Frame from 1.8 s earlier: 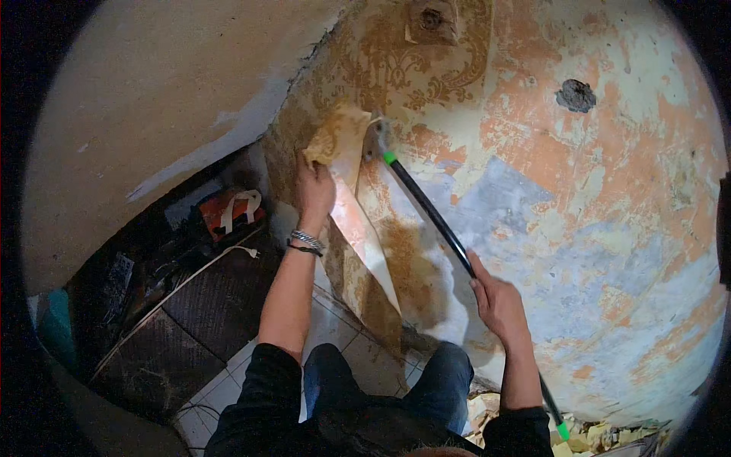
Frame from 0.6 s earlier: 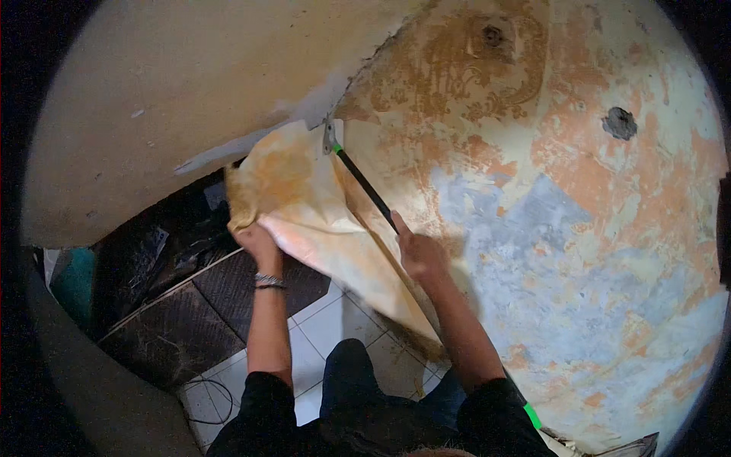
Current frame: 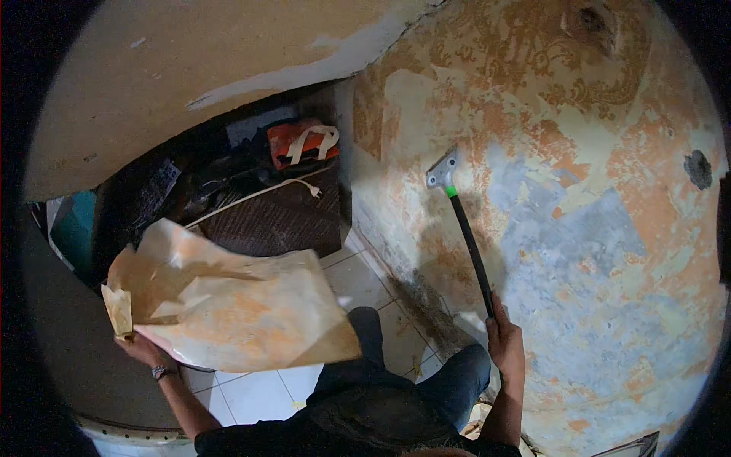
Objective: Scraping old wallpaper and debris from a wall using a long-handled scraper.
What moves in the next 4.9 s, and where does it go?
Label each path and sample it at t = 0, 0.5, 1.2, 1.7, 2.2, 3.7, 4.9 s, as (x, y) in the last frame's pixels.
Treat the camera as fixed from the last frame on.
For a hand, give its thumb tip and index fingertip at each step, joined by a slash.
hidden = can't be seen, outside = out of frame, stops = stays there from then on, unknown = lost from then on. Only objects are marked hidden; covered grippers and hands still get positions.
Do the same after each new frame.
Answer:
long-handled black and green scraper: (493, 320) (467, 337) (441, 347) (440, 328) (422, 303) (419, 279) (406, 269)
large wallpaper sheet: (228, 303) (220, 398) hidden hidden hidden hidden hidden
left hand: (129, 329)/(124, 326) (132, 401)/(126, 398) (349, 309)/(356, 305) (417, 232)/(424, 241) (401, 216)/(408, 227) (395, 221)/(395, 225) (401, 221)/(399, 224)
right hand: (491, 321)/(496, 295) (462, 335)/(471, 308) (434, 343)/(443, 314) (454, 416)/(459, 396) (447, 425)/(449, 417) (446, 419)/(441, 407) (451, 403)/(452, 392)

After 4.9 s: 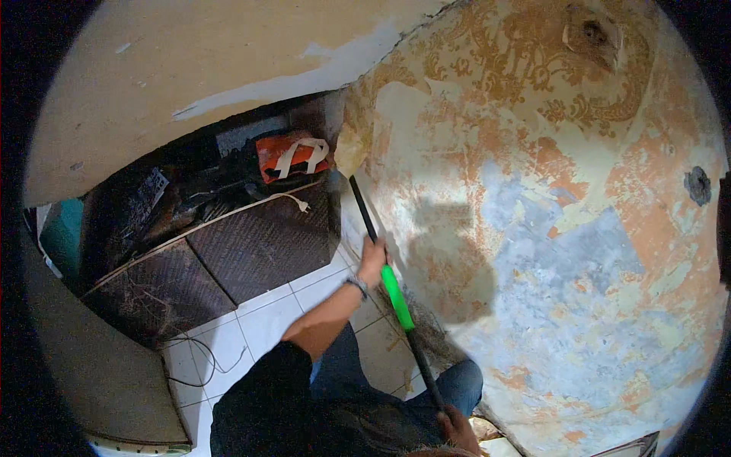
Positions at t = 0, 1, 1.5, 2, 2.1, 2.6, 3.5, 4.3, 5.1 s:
long-handled black and green scraper: (392, 286) (400, 283) (395, 270) (362, 231) (371, 247) (375, 271) (420, 344) (397, 249) (386, 231)
left hand: (386, 236)/(384, 239) (394, 221)/(393, 227) (387, 207)/(385, 215) (356, 192)/(355, 194) (371, 209)/(369, 208) (372, 236)/(369, 233) (411, 303)/(408, 294) (399, 207)/(398, 210) (379, 183)/(378, 186)
right hand: (441, 419)/(442, 408) (435, 421)/(434, 416) (431, 409)/(432, 406) (392, 359)/(393, 362) (406, 373)/(408, 376) (412, 389)/(418, 391) (440, 454)/(446, 445) outside (452, 441)/(454, 427)

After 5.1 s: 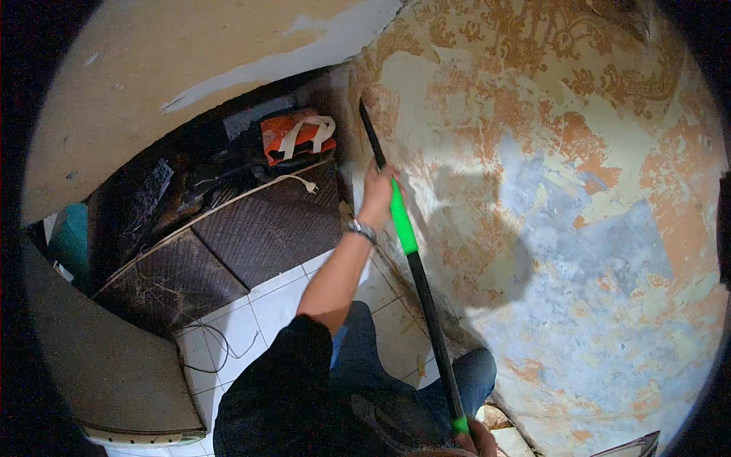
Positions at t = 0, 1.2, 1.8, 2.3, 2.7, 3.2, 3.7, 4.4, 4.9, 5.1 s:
long-handled black and green scraper: (401, 217) (500, 268) (499, 259) (470, 262) (460, 237) (448, 202) (437, 207) (416, 220) (460, 293) (444, 291)
left hand: (393, 165)/(393, 169) (485, 203)/(475, 193) (474, 179)/(472, 185) (458, 179)/(455, 184) (435, 156)/(433, 166) (422, 137)/(424, 148) (415, 137)/(416, 149) (405, 167)/(407, 172) (457, 233)/(451, 221) (440, 226)/(435, 212)
right hand: (460, 438)/(464, 422) outside outside outside outside outside/(557, 455) outside outside/(549, 455) (475, 442)/(478, 429) (455, 423)/(463, 406)

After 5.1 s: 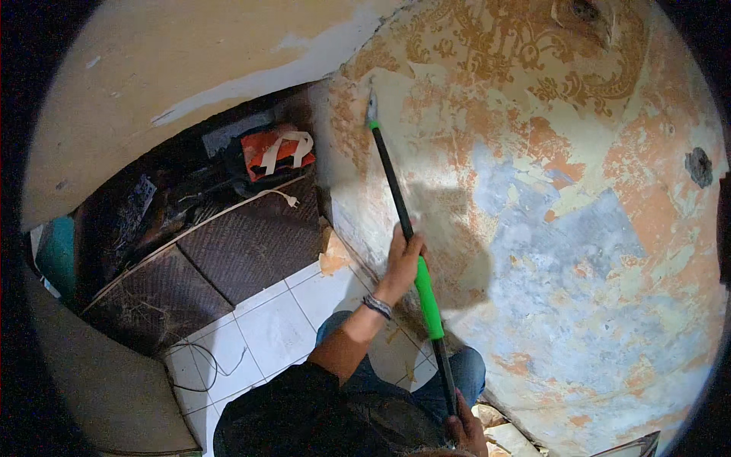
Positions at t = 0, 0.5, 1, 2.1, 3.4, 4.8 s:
long-handled black and green scraper: (426, 291) (452, 354) (443, 379) (446, 285) (427, 267) (400, 266)
left hand: (418, 230)/(412, 217) (442, 316)/(440, 298) (344, 194)/(337, 188) (438, 180)/(415, 152) (406, 166)/(393, 147) (370, 170)/(364, 166)
right hand: (452, 418)/(457, 402) (457, 413)/(455, 411) (461, 426)/(458, 420) (455, 375)/(466, 343) (438, 339)/(447, 304) (418, 339)/(424, 308)

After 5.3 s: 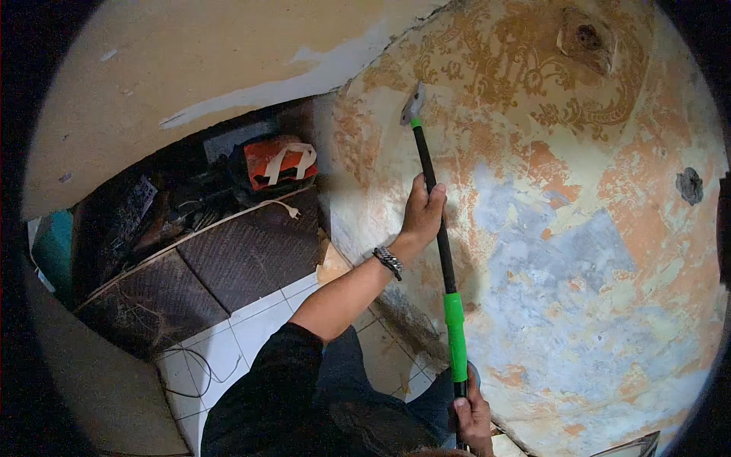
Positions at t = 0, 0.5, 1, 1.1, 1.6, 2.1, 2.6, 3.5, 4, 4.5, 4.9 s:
long-handled black and green scraper: (455, 320) (424, 265) (417, 258) (414, 264) (423, 266) (418, 275) (423, 270) (416, 278) (416, 279) (421, 278) (406, 266)
small torn wallpaper scrap: (386, 78) (386, 78) (386, 78) (386, 78) (386, 78) (387, 74) (394, 75) (295, 232) (328, 298) stops
left hand: (443, 186)/(439, 185) (401, 149)/(401, 155) (390, 143)/(391, 145) (391, 146)/(390, 147) (396, 140)/(390, 137) (394, 105)/(395, 82) (402, 104)/(400, 84) (329, 284)/(329, 280) (409, 217)/(387, 189) (412, 209)/(388, 180) (405, 207)/(380, 176)
right hand: (458, 401)/(474, 371) (444, 340)/(448, 312) (429, 330)/(439, 299) (431, 338)/(441, 306) (430, 336)/(441, 306) (430, 345)/(441, 315) (434, 343)/(443, 314) (429, 345)/(439, 316) (430, 367)/(436, 327) (433, 359)/(437, 322) (425, 351)/(430, 317)

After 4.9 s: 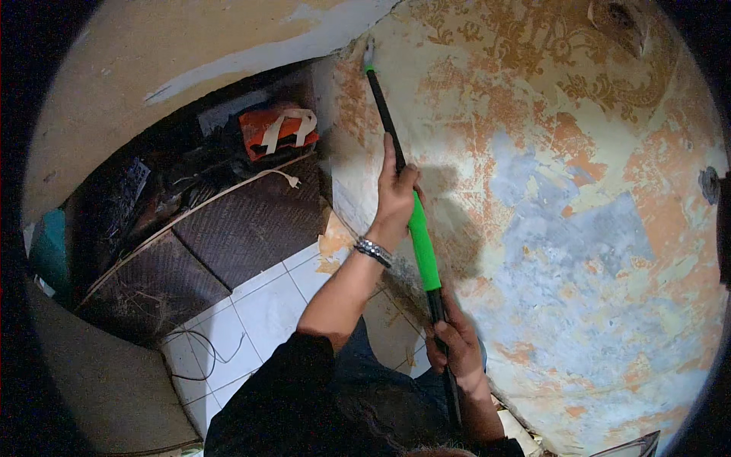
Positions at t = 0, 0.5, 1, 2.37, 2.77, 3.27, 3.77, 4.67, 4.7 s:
long-handled black and green scraper: (421, 238) (434, 253) (426, 240) (416, 341) (424, 347) (439, 332) (400, 352) (397, 346) (399, 345)
left hand: (420, 174)/(392, 140) (429, 186)/(402, 147) (420, 174)/(391, 140) (348, 71)/(338, 52) (323, 152)/(326, 153) (343, 224)/(335, 207) (529, 246)/(525, 169) (537, 246)/(530, 166) (537, 246)/(530, 166)
right hand: (441, 331)/(445, 293) (445, 341)/(449, 302) (447, 326)/(448, 291) (437, 399)/(437, 381) (438, 410)/(440, 390) (454, 397)/(466, 370) (421, 401)/(426, 376) (421, 395)/(423, 370) (422, 395)/(423, 369)

